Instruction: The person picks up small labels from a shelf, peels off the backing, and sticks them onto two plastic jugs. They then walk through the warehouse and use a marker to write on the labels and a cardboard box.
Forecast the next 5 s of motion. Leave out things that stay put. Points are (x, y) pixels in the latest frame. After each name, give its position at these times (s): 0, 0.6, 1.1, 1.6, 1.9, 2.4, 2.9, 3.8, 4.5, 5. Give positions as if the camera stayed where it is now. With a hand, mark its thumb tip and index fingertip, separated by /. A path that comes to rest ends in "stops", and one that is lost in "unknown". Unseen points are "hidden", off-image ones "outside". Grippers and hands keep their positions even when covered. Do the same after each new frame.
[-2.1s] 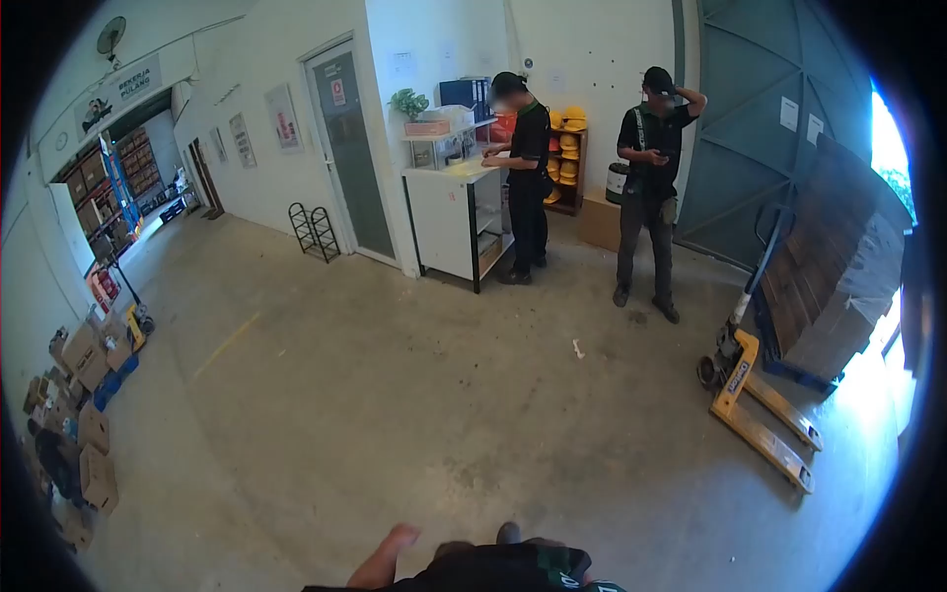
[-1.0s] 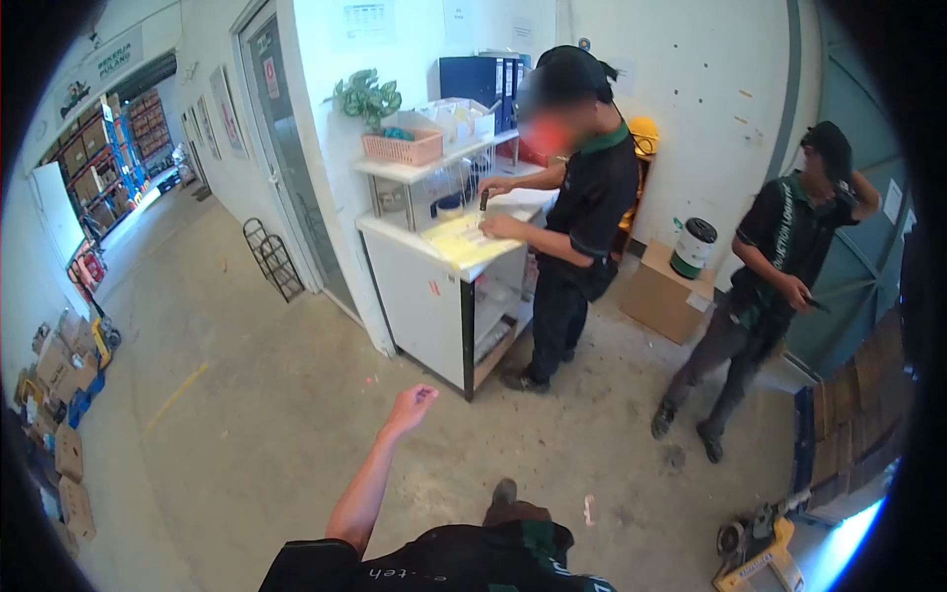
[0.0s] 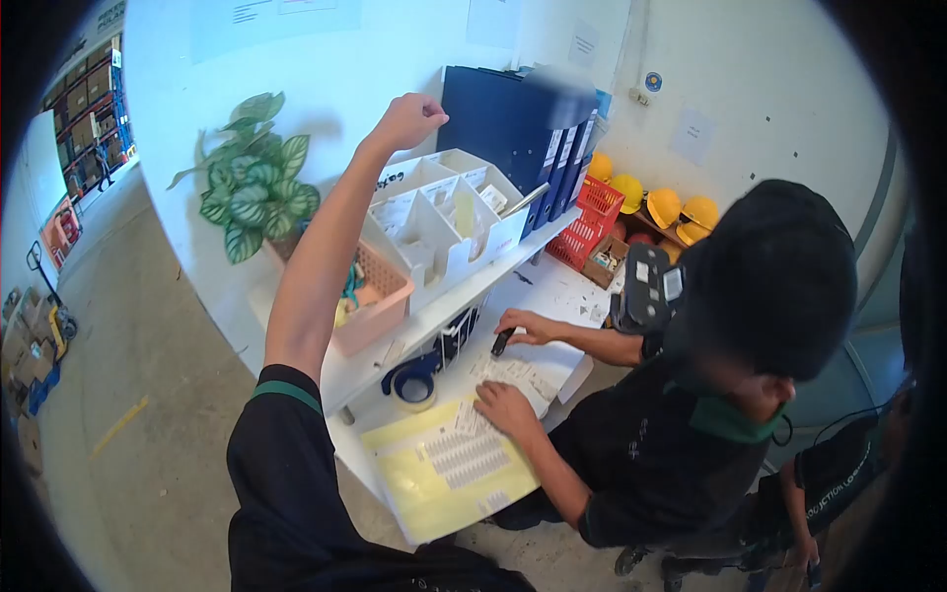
stack of white labels: hidden hidden hidden (468, 147) (496, 124) (599, 272) (520, 457) (457, 252) hidden hidden
pair of white printed labels: hidden hidden hidden hidden hidden hidden (556, 445) (574, 432) (500, 488) (455, 516)
left hand: (444, 118)/(439, 117) (464, 178)/(459, 172) (449, 177)/(445, 175) (460, 143)/(454, 141) (493, 113)/(485, 116) (571, 291)/(558, 267) (527, 458)/(538, 433) (461, 268)/(449, 251) unknown
right hand: (515, 513)/(512, 509) (488, 373)/(476, 368) (493, 371)/(480, 364) (474, 409)/(464, 410) (504, 491)/(493, 485) (633, 390)/(638, 351) (562, 441)/(561, 417) (587, 431)/(591, 418) unknown

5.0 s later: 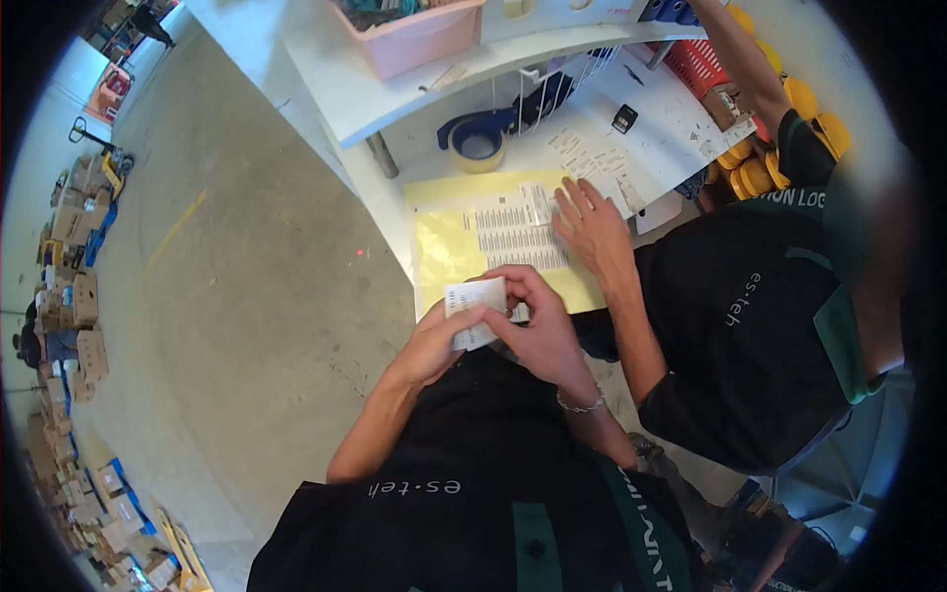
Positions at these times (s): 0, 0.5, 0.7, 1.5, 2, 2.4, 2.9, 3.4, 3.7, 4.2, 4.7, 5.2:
pair of white printed labels: (475, 311) (461, 407) (468, 395) (508, 343) (512, 349) (505, 342) (486, 356) (463, 366) (461, 361) (456, 351) (459, 351) (460, 357)
small sticker strip: hidden hidden hidden hidden hidden (512, 316) (542, 282) (493, 371) (475, 363) (471, 354) (471, 357) (476, 366)
left hand: (488, 314)/(501, 282) (464, 389)/(482, 371) (476, 377)/(493, 366) (508, 312)/(507, 307) (509, 318)/(509, 311) (503, 311)/(504, 306) (479, 321)/(495, 322) (464, 343)/(499, 329) (461, 347)/(497, 336) (452, 352)/(495, 314) (457, 356)/(498, 314) (455, 359)/(500, 317)
right hand: (487, 318)/(492, 279) (475, 432)/(451, 371) (476, 422)/(462, 355) (526, 313)/(523, 291) (525, 319)/(522, 304) (521, 312)/(519, 300) (551, 287)/(556, 282) (509, 365)/(515, 351) (493, 356)/(497, 341) (489, 345)/(492, 330) (488, 349)/(492, 335) (495, 358)/(500, 345)

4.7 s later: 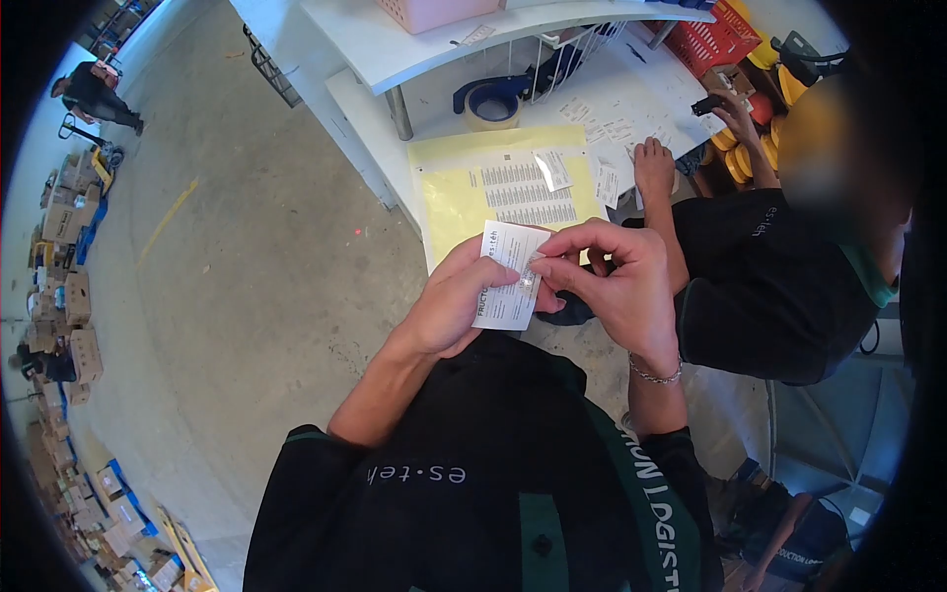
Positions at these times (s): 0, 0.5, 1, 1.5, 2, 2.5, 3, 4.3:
pair of white printed labels: (511, 275) (513, 280) (514, 283) (515, 286) (515, 289) (520, 287) (525, 283) (509, 246)
small sticker strip: (527, 277) (534, 285) (531, 287) (530, 292) (531, 295) (531, 298) (541, 299) hidden
right hand: (545, 267)/(549, 253) (553, 276)/(558, 262) (550, 277)/(555, 264) (552, 280)/(554, 263) (549, 282)/(554, 264) (548, 283)/(555, 267) (553, 279)/(561, 263) (542, 244)/(546, 237)

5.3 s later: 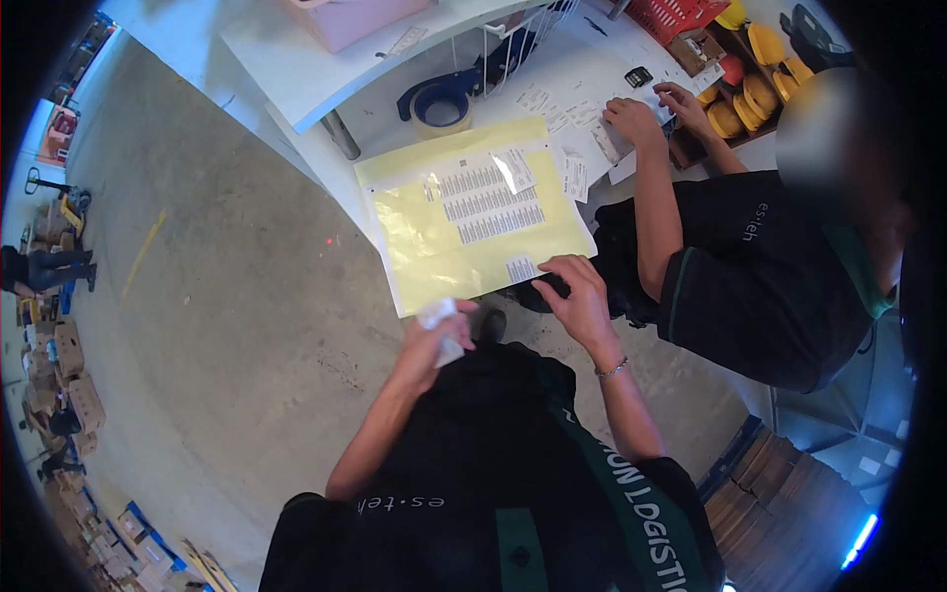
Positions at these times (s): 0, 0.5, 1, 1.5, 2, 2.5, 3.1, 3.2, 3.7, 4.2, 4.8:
pair of white printed labels: (442, 330) (498, 313) (505, 309) (501, 311) (502, 312) (460, 348) (462, 350) (463, 354) (456, 345) (457, 342) (461, 335)
yellow sticker sheet: (473, 212) (468, 217) (476, 220) (476, 217) (477, 215) (463, 228) stops
small sticker strip: hidden hidden hidden hidden (508, 279) (521, 256) (475, 350) (476, 355) (472, 353) (474, 350) (481, 338)
left hand: (458, 311)/(468, 300) (495, 281)/(492, 276) (501, 278)/(497, 270) (494, 277)/(488, 274) (498, 278)/(494, 274) (451, 327)/(478, 317) (445, 299)/(496, 322) (445, 301)/(498, 325) (446, 325)/(493, 323) (446, 324)/(494, 322) (477, 343)/(501, 313)
right hand: (538, 286)/(543, 268) (517, 276)/(512, 251) (517, 272)/(517, 260) (513, 274)/(512, 260) (515, 273)/(514, 265) (537, 253)/(536, 244) (493, 339)/(495, 326) (493, 343)/(497, 331) (498, 337)/(500, 321) (496, 331)/(499, 316) (504, 319)/(507, 303)

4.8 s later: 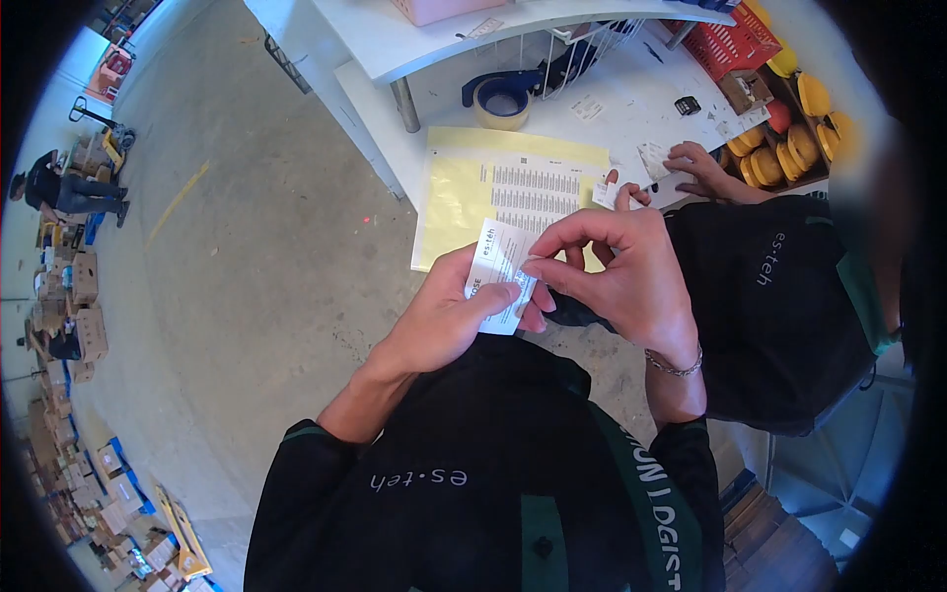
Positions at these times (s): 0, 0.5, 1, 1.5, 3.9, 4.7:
small sticker strip: (519, 281) (518, 284) (517, 279) (504, 297) hidden hidden
left hand: (516, 284)/(540, 265) (522, 282)/(543, 266) (516, 271)/(537, 254) (506, 297)/(527, 283) outside outside
right hand: (543, 266)/(548, 253) (543, 270)/(548, 255) (540, 259)/(548, 250) (526, 272)/(542, 248) (263, 583)/(260, 577) (248, 591)/(247, 588)

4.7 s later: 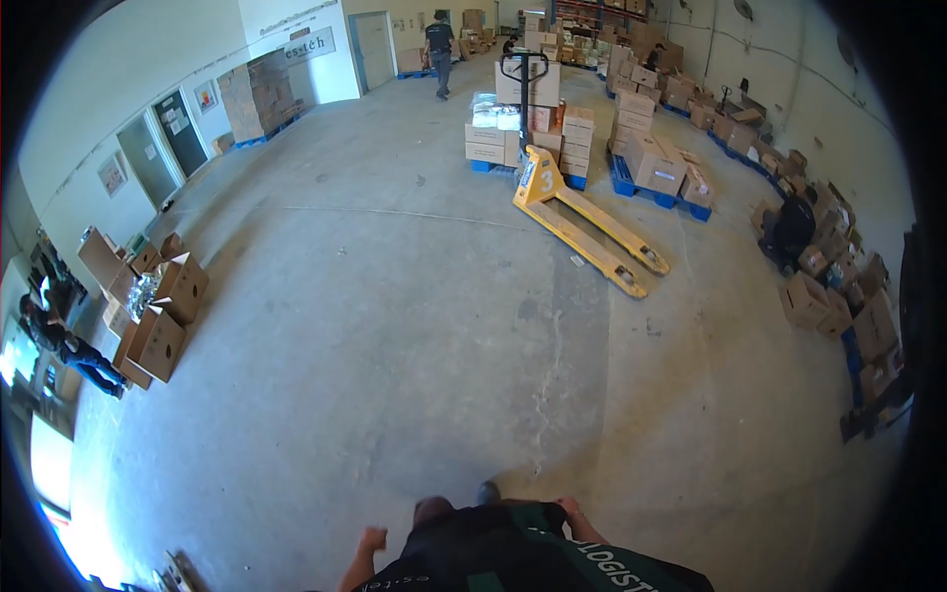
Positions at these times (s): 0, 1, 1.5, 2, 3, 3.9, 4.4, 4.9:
pair of white printed labels: hidden hidden hidden hidden (413, 25) (436, 22) (449, 20) (463, 18)
left hand: (385, 539)/(382, 533) (373, 192)/(370, 197) (382, 197)/(380, 200) (401, 112)/(399, 115) (414, 25)/(414, 23) (438, 24)/(437, 22) (451, 23)/(451, 21) (465, 20)/(464, 19)
right hand: (545, 504)/(549, 505) (477, 269)/(478, 272) (459, 147)/(460, 150) (459, 157)/(460, 161) (435, 25)/(435, 22) (449, 24)/(449, 21) (460, 23)/(460, 21) (473, 20)/(472, 18)

